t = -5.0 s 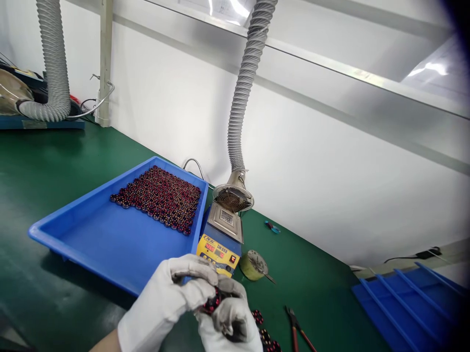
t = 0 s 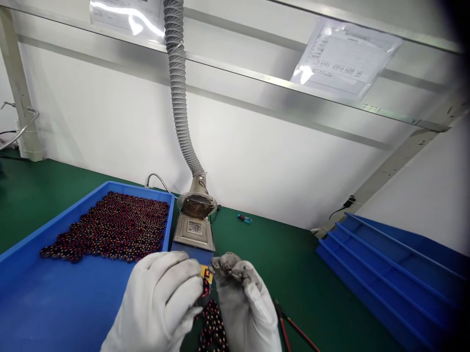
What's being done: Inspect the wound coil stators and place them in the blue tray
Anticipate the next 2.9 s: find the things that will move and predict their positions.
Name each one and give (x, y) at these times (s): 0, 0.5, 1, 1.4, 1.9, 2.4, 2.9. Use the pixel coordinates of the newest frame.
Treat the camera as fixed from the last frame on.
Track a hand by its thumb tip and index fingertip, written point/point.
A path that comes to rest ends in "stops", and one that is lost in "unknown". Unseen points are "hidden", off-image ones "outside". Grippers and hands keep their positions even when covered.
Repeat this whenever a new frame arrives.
wound coil stator: (205, 286) (198, 300) (195, 292) (199, 282) (186, 295) (193, 289) (195, 287)
left hand: (197, 293)/(203, 282) (195, 290)/(201, 290) (190, 299)/(196, 290) (182, 284)/(199, 271) (180, 276)/(188, 281) (191, 299)/(201, 275) (180, 293)/(190, 282)
right hand: (244, 275)/(233, 275) (237, 279)/(241, 280) (209, 283)/(202, 279) (195, 285)/(199, 269) (193, 280)/(192, 274) (201, 283)/(191, 270) (200, 275)/(199, 267)

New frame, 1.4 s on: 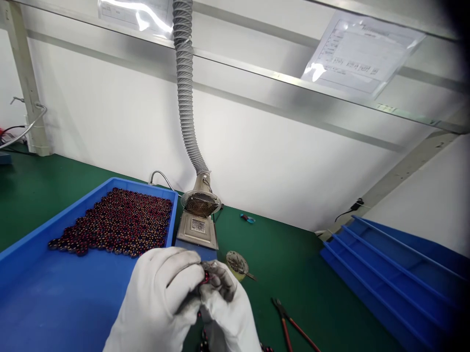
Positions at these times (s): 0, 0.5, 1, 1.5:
wound coil stator: (205, 280) (193, 292) (199, 287) (200, 285)
left hand: (189, 282)/(206, 270) (187, 273)/(195, 279) (197, 297)/(208, 274) (186, 290)/(197, 280)
right hand: (201, 283)/(204, 267) (199, 277)/(197, 272) (207, 282)/(197, 268) (205, 273)/(203, 265)

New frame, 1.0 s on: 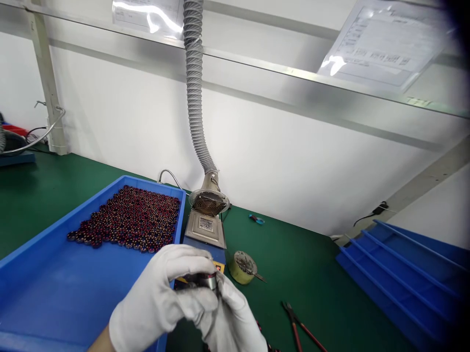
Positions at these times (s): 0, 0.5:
left hand: (206, 291)/(218, 269) (196, 284)/(206, 275)

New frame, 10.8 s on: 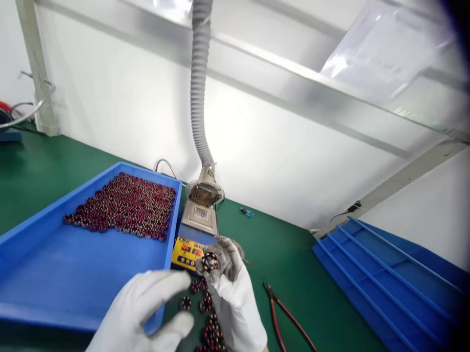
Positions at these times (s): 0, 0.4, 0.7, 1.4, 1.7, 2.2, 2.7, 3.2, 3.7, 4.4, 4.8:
wound coil stator: (211, 261) (214, 248) (204, 250) (211, 252) (208, 255) (201, 254) (204, 246) (207, 250) (203, 249) (205, 252) (191, 261)
right hand: (209, 263)/(217, 246) (217, 250)/(215, 235) (207, 244)/(203, 235) (244, 246)/(237, 243) (206, 250)/(205, 237) (201, 247)/(201, 241) (213, 247)/(206, 239) (217, 247)/(210, 240) (214, 250)/(208, 237) (218, 256)/(212, 244) (203, 261)/(191, 242)

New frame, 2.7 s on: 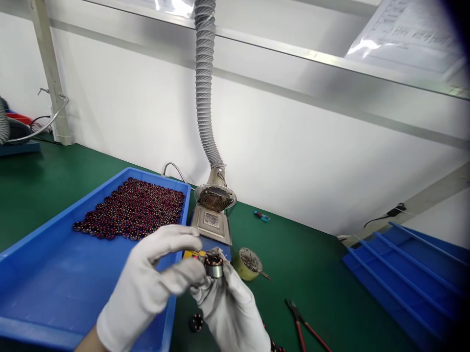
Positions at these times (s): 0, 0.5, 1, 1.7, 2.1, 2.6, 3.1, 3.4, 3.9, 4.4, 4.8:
wound coil stator: (214, 266) (217, 273) (212, 271) (215, 277) (198, 287) (201, 290) (203, 273) (204, 278) (209, 281) (210, 285) (216, 274)
left hand: (194, 263)/(203, 250) (214, 280)/(230, 260) (214, 276)/(223, 259) (214, 285)/(222, 263) (199, 268)/(203, 271) (198, 272)/(202, 270) (197, 264)/(205, 252) (194, 272)/(204, 275) (196, 279)/(209, 281) (182, 255)/(182, 247) (191, 270)/(197, 281)
right hand: (224, 267)/(216, 256) (228, 269)/(220, 258) (225, 273)/(218, 255) (230, 284)/(223, 267) (212, 288)/(198, 259) (211, 295)/(201, 268) (213, 278)/(202, 258) (210, 265)/(201, 257) (217, 269)/(210, 257) (210, 259)/(210, 268) (211, 273)/(227, 273)

